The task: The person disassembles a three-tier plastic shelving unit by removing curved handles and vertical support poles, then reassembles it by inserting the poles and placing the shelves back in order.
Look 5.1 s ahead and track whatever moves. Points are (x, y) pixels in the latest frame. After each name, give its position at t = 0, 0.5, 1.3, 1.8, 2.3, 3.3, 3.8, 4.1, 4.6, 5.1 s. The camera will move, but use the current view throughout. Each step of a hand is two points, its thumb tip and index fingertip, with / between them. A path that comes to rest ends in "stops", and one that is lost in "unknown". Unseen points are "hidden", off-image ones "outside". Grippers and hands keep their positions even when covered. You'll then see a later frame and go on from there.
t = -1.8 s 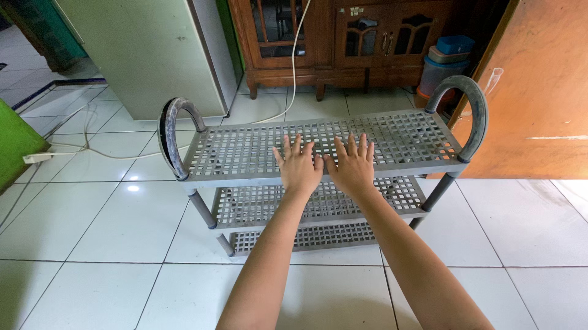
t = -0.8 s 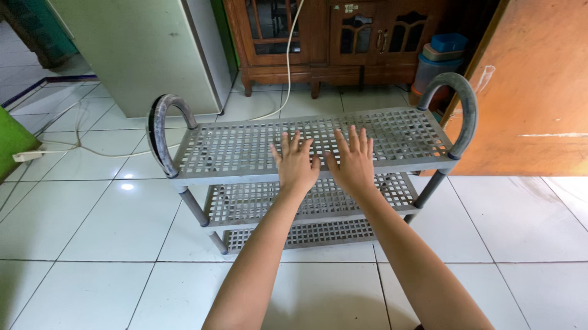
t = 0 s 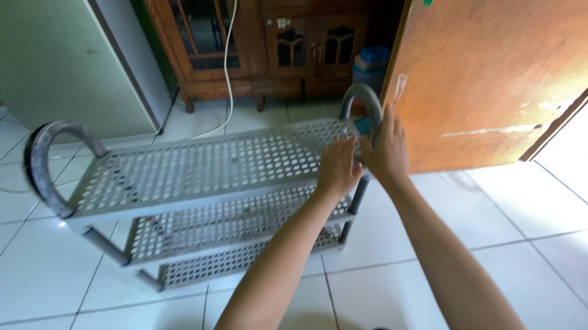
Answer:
gray curved handle: (369, 98) (370, 91) (437, 127) (446, 231) (430, 261) (427, 270) stops
gray curved handle with split seam: (39, 142) (39, 142) (39, 142) (39, 142) (39, 142) (39, 142) (39, 142) (39, 142) (56, 139) (56, 134)
left hand: (358, 163)/(352, 136) (375, 157)/(367, 130) (419, 204)/(422, 181) (426, 286)/(434, 275) (413, 313)/(417, 303) (382, 249)/(372, 253) (234, 196)/(231, 196) (126, 194)/(75, 176) (95, 204)/(66, 184) (100, 203)/(71, 184)
right hand: (364, 138)/(390, 105) (370, 128)/(382, 106) (433, 178)/(446, 162) (443, 271)/(454, 264) (429, 297)/(437, 293) (422, 242)/(421, 235) (248, 199)/(255, 195) (135, 179)/(133, 167) (50, 185)/(82, 173) (55, 179)/(86, 167)

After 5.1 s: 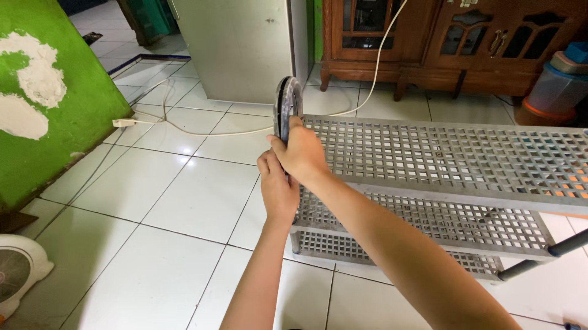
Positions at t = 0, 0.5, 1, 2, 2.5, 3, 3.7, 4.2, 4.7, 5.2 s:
gray curved handle with split seam: (287, 97) (288, 98) (286, 95) (381, 59) outside outside (543, 318) outside outside outside
left hand: (292, 169)/(278, 146) (292, 163)/(279, 147) (291, 160)/(276, 143) (368, 140)/(343, 121) outside outside (494, 326)/(483, 310) outside/(479, 317) (547, 288)/(551, 266) outside
right hand: (271, 138)/(292, 132) (303, 112)/(312, 95) (300, 110)/(307, 98) (405, 102)/(421, 85) outside outside outside outside outside outside

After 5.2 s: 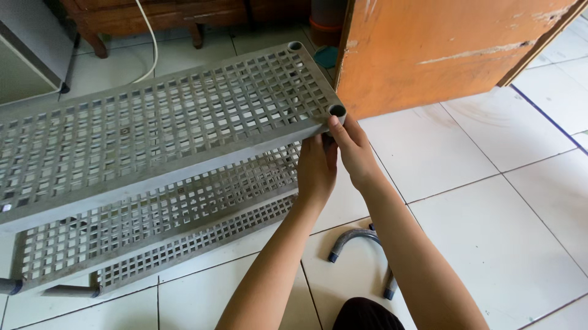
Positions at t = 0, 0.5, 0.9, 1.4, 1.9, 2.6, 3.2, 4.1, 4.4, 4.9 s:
gray perforated plastic shelf: (142, 130) (140, 131) (143, 132) (145, 144) (148, 147) (152, 144) (164, 123) (189, 119) (186, 116) (183, 117)
left hand: (335, 143)/(325, 121) (335, 145)/(324, 124) (309, 131)/(303, 118) (288, 121)/(281, 111) (285, 123)/(278, 113) (282, 122)/(275, 111) (194, 177)/(192, 170) (2, 233)/outside outside outside
right hand: (336, 119)/(324, 113) (342, 119)/(329, 116) (351, 78)/(335, 79) (299, 79)/(301, 66) (298, 77)/(300, 69) (322, 90)/(326, 68) (236, 61)/(232, 33) outside outside outside

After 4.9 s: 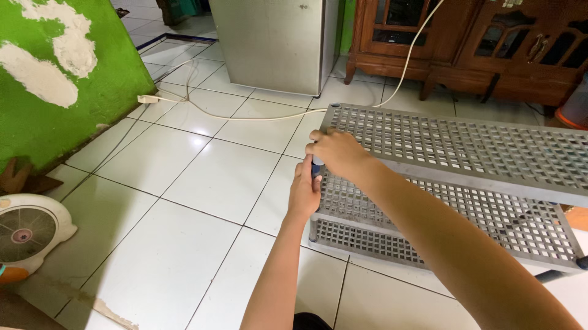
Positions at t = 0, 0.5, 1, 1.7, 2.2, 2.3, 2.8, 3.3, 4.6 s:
gray perforated plastic shelf: (459, 148) (458, 155) (456, 164) (457, 167) (456, 167) (454, 167) (455, 154) (459, 158) (468, 166)
gray plastic shelving unit with poles: (436, 218) (429, 214) (406, 208) (404, 206) (405, 211) (404, 213) (418, 216) (434, 233) (436, 251)
left hand: (318, 177)/(310, 151) (301, 162)/(302, 146) (326, 127)/(334, 124) (323, 116)/(332, 121) (322, 124)/(334, 123) (324, 127)/(333, 124) (326, 140)/(321, 129) (325, 165)/(318, 151) (338, 184)/(327, 166)
right hand: (331, 159)/(312, 152) (323, 120)/(325, 104) (323, 115)/(342, 123) (325, 113)/(340, 120) (327, 115)/(341, 123) (327, 116)/(341, 125) (318, 120)/(331, 128) (318, 141)/(329, 146) (329, 162)/(332, 166)

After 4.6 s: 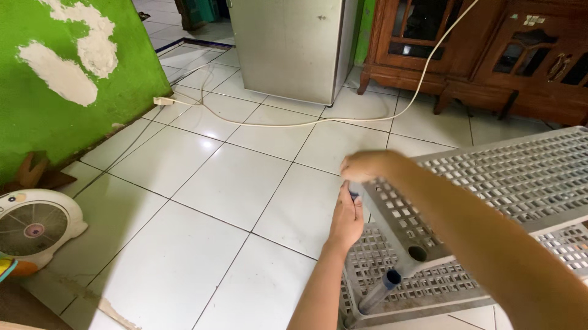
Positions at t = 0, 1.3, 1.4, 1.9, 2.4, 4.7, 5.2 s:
gray perforated plastic shelf: (492, 188) (569, 222) (568, 223) (545, 217) (555, 222) outside outside
gray plastic shelving unit with poles: (455, 275) (471, 283) stops
left hand: (357, 198)/(346, 179) (391, 188)/(384, 174) (389, 187)/(381, 172) (369, 189)/(360, 179) (379, 192)/(355, 177) outside outside
right hand: (349, 175)/(350, 179) (479, 182)/(517, 142) (495, 189)/(529, 153) (478, 152)/(475, 144) (483, 158)/(480, 151) outside outside

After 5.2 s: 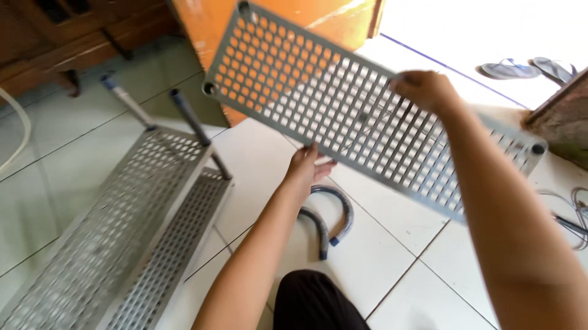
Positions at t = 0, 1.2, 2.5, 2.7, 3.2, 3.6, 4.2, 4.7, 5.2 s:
gray perforated plastic shelf: (363, 117) (369, 191) (367, 195) (365, 195) (354, 183) stops
gray plastic shelving unit with poles: (110, 229) (110, 229) (110, 229) (110, 229) (110, 229) (121, 247) (121, 250) (106, 259) (80, 267)
left hand: (313, 144)/(320, 147) (334, 217)/(334, 212) (283, 229)/(282, 215) (285, 223)/(280, 211) (229, 155)/(202, 142) (216, 145)/(195, 128) (213, 146)/(199, 138) (221, 164)/(205, 152) (215, 184)/(201, 169)
right hand: (391, 86)/(400, 78) (384, 173)/(388, 171) (382, 175)/(384, 174) (378, 177)/(382, 170) (241, 141)/(244, 115) (198, 139)/(203, 130) (197, 147)/(198, 135) (197, 152)/(207, 144) (196, 180)/(203, 170)

